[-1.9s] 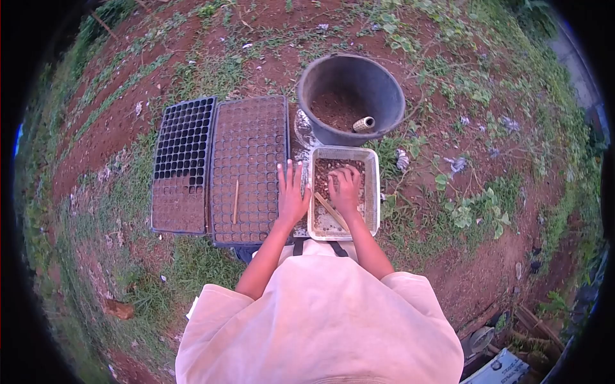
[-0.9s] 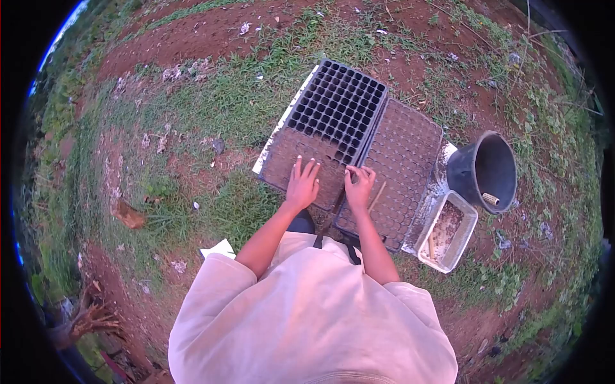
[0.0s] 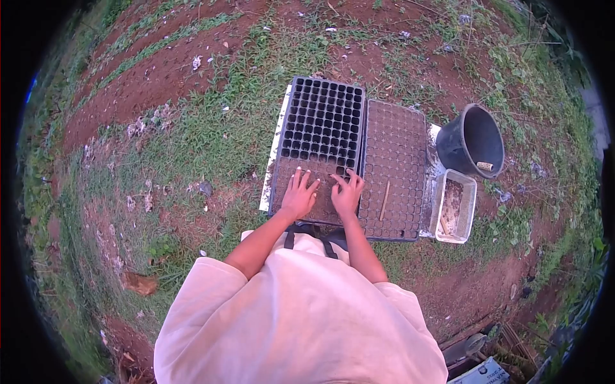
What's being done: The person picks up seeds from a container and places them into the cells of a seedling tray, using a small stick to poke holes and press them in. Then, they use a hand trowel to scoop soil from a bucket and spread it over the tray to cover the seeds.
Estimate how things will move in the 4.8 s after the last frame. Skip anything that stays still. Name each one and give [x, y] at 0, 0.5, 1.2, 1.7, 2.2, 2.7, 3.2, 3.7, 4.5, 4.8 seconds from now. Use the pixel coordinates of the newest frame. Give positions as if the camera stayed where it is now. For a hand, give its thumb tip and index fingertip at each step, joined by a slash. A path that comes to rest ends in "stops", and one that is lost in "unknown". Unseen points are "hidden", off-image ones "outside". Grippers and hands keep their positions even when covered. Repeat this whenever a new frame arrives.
small thin wooden stick: [384, 201] [384, 201] [384, 201] [383, 200] [369, 191] [340, 188] [339, 186] [344, 185] [352, 181] [355, 174]
left hand: [314, 195]/[318, 179] [315, 195]/[320, 180] [349, 205]/[355, 193] [357, 210]/[360, 195] [346, 207]/[338, 189] [316, 199]/[315, 181] [307, 196]/[312, 179] [304, 195]/[310, 178] [305, 193]/[310, 176] [309, 190]/[313, 172]
right hand: [338, 185]/[336, 176] [336, 191]/[333, 177] [384, 203]/[390, 201] [381, 202]/[388, 202] [372, 198]/[375, 194] [346, 191]/[347, 189] [344, 191]/[345, 189] [346, 192]/[348, 191] [350, 189]/[353, 187] [352, 185]/[351, 178]

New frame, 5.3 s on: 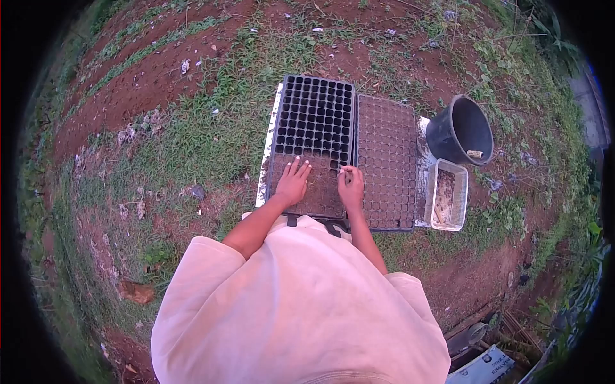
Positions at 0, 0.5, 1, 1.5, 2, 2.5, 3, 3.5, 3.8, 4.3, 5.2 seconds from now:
small thin wooden stick: [347, 172] [340, 170] [337, 168] [336, 164] [337, 163] [337, 164] [337, 165] [337, 165] [336, 161] [335, 162] [337, 166]
right hand: [341, 173]/[343, 167] [335, 173]/[337, 168] [332, 171]/[334, 165] stops

